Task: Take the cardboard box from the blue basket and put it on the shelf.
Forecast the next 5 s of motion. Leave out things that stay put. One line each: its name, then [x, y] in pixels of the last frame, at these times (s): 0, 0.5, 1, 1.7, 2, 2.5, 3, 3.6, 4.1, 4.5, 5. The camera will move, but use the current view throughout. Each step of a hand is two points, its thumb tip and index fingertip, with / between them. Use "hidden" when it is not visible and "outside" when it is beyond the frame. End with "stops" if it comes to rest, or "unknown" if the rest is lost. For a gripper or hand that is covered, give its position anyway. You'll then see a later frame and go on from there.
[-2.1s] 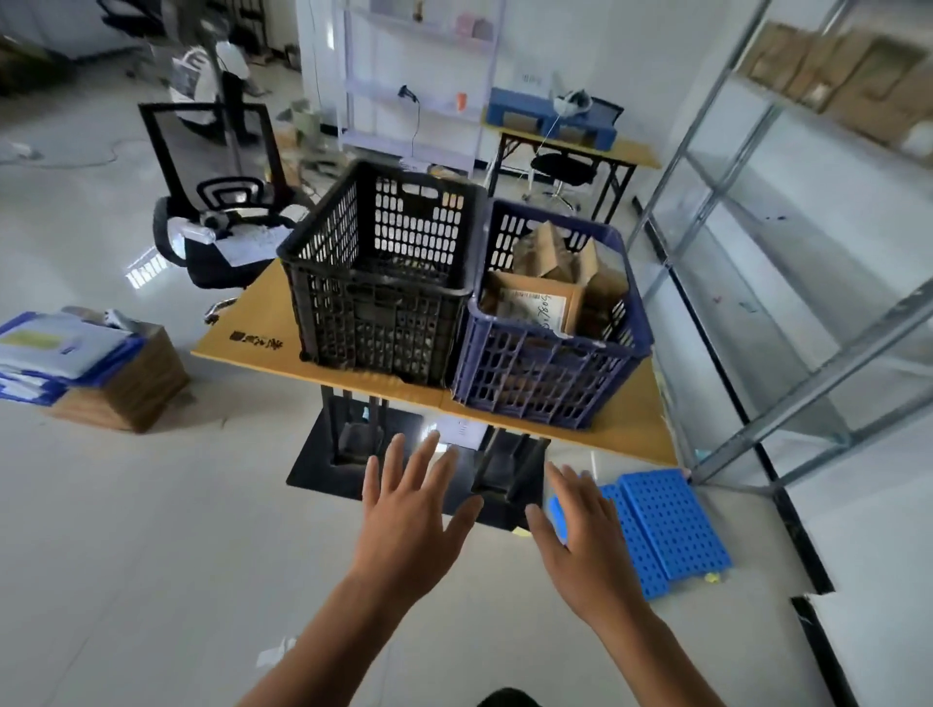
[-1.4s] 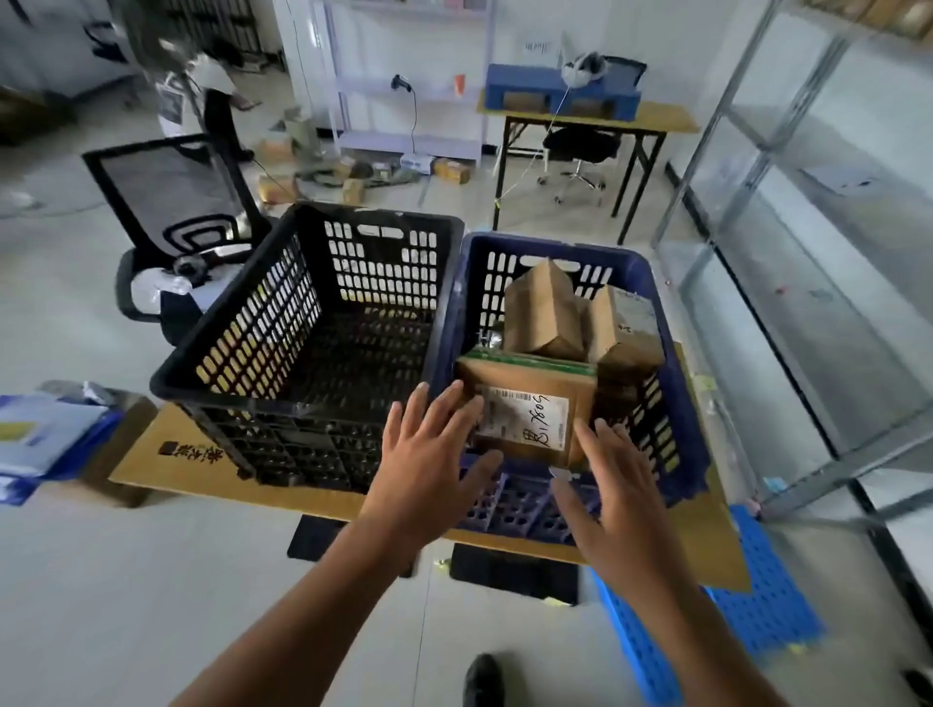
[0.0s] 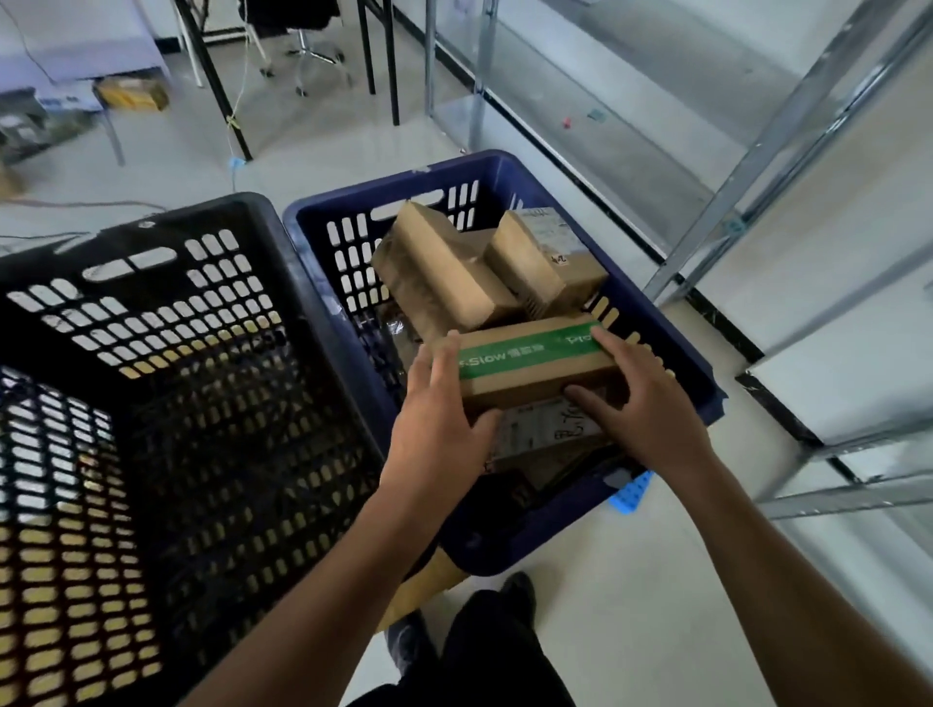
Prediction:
cardboard box with green tape: [531, 373] [560, 341] [827, 617] outside outside hidden hidden hidden hidden hidden hidden
left hand: [496, 406]/[456, 325] [526, 418]/[428, 295] [803, 667]/[682, 436] outside outside outside unknown
right hand: [571, 384]/[596, 326] [672, 369]/[676, 349] outside/[882, 649] outside unknown

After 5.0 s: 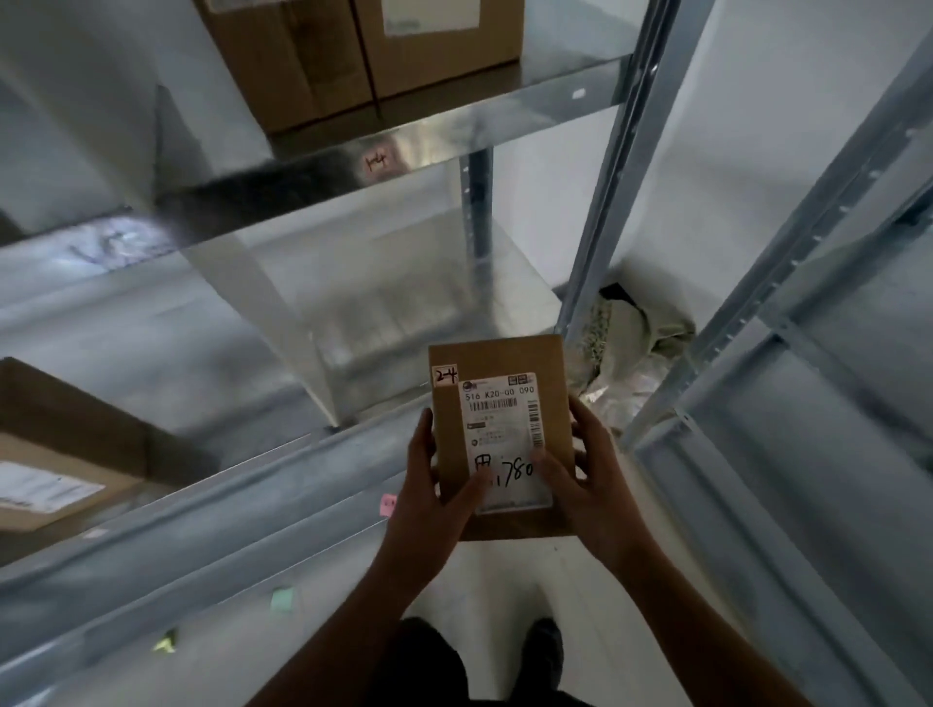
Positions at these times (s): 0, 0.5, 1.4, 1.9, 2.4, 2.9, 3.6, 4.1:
cardboard box with green tape: [501, 436] [401, 307] [376, 307] [376, 307] hidden hidden hidden hidden
left hand: [486, 469]/[437, 409] [409, 365]/[360, 330] [429, 451]/[389, 447] [421, 630]/[374, 653] outside outside unknown
right hand: [533, 449]/[565, 390] [432, 348]/[440, 276] [484, 399]/[462, 362] [434, 548]/[389, 526] outside outside unknown

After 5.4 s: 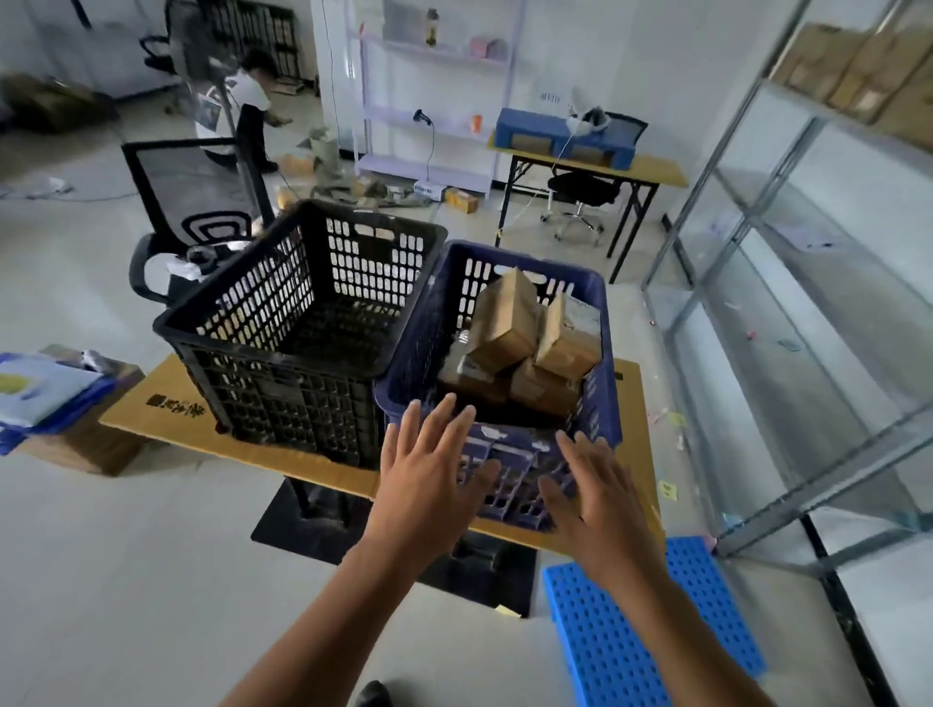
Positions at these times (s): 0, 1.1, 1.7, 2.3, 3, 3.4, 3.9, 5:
long cardboard box with green-white label: [503, 321] [513, 304] [489, 295] [474, 320] [469, 333] [454, 297] [493, 316] outside
left hand: [493, 461]/[468, 400] [518, 323]/[495, 300] [468, 309]/[468, 291] [457, 337]/[433, 312] [450, 335]/[432, 310] [448, 318]/[406, 286] [423, 269]/[432, 245] outside
right hand: [546, 478]/[563, 426] [537, 324]/[548, 309] [520, 325]/[531, 312] [477, 357]/[521, 324] [514, 348]/[512, 326] [491, 339]/[513, 316] [573, 312]/[557, 298] outside

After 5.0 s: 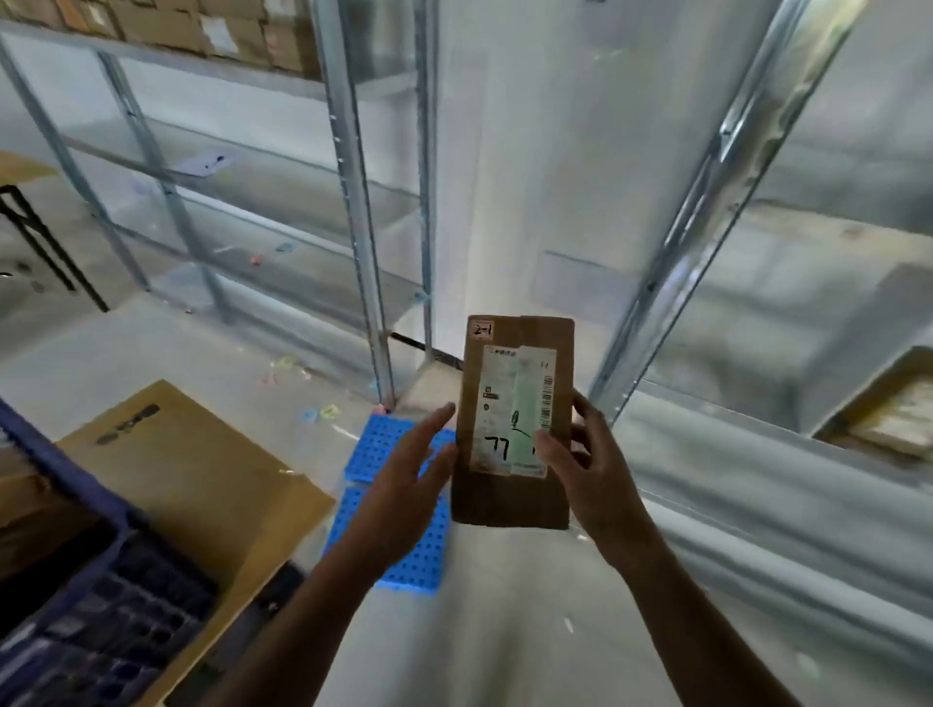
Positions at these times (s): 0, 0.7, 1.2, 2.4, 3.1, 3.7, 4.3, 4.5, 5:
long cardboard box with green-white label: [513, 421] [911, 601] [916, 532] [803, 440] [699, 368] [687, 361] [661, 351] stops
left hand: [458, 442]/[453, 405] [842, 536]/[843, 480] [834, 458]/[825, 420] [821, 408]/[793, 368] [701, 358]/[681, 325] [679, 371]/[662, 343] [687, 365]/[670, 333] [697, 364]/[676, 330] [651, 486]/[608, 455]
right hand: [535, 430]/[556, 389] outside outside [909, 445]/[931, 404] [744, 366]/[774, 326] [700, 362]/[716, 345] [718, 358]/[732, 345] [730, 372]/[736, 356] [683, 470]/[663, 435]

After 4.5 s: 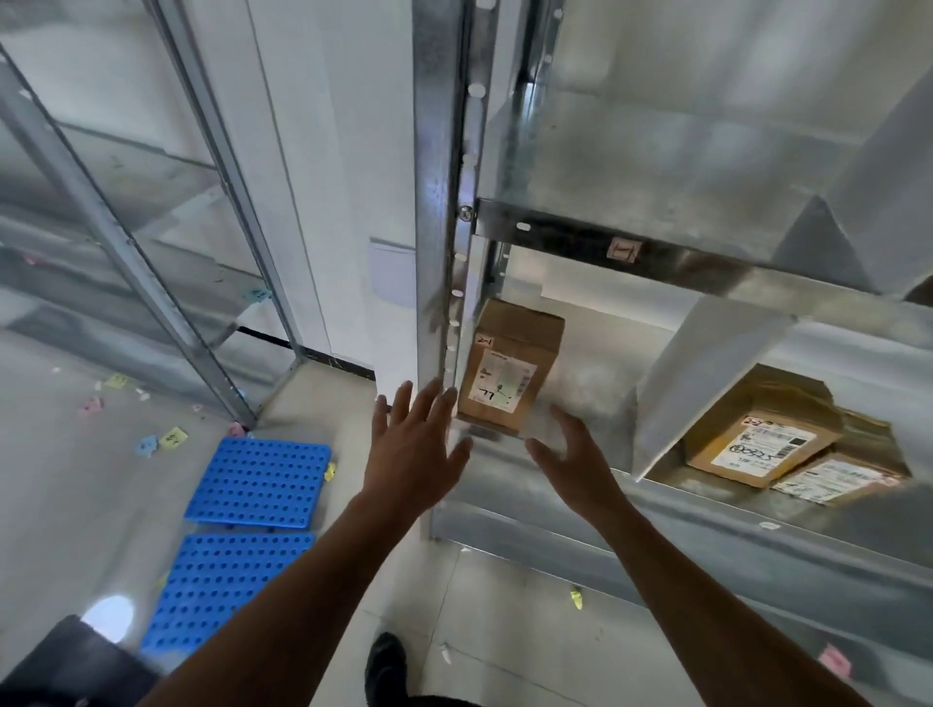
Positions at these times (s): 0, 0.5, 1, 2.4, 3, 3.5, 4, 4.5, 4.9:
left hand: [472, 433]/[452, 380] [364, 659]/[316, 605] outside outside outside outside outside outside unknown
right hand: [524, 432]/[543, 401] [424, 615]/[420, 544] outside outside outside outside outside unknown

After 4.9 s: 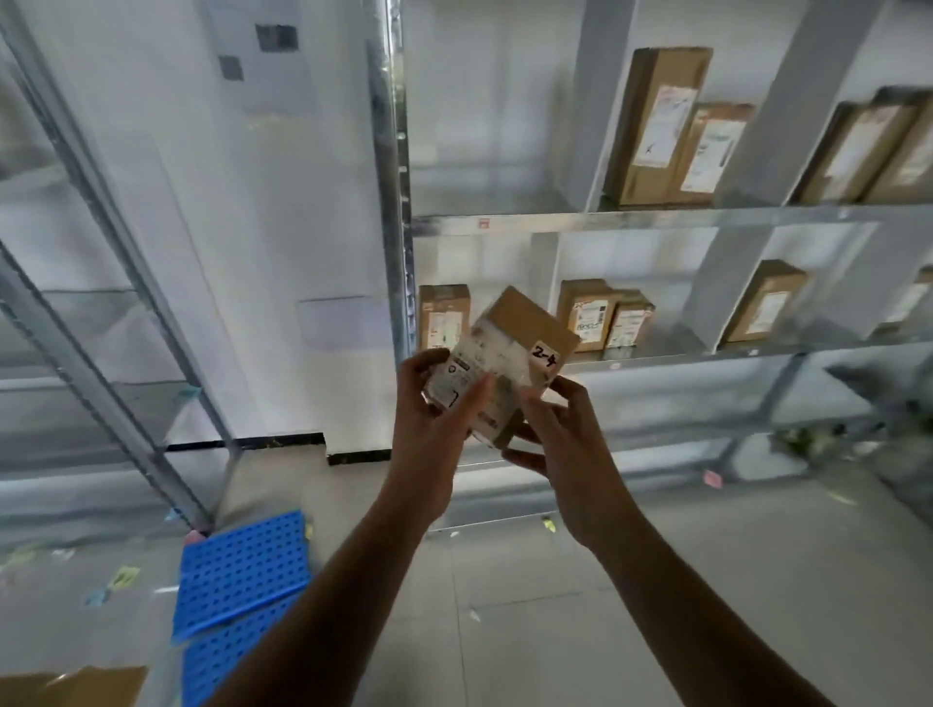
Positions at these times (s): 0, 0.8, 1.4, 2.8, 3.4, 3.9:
small cardboard box with white label: [500, 364] [631, 302] [825, 376] outside outside outside
left hand: [484, 380]/[456, 357] [576, 291]/[565, 266] [775, 366]/[756, 340] outside outside outside
right hand: [520, 388]/[530, 376] [629, 307]/[652, 288] [841, 374]/[850, 363] outside outside outside

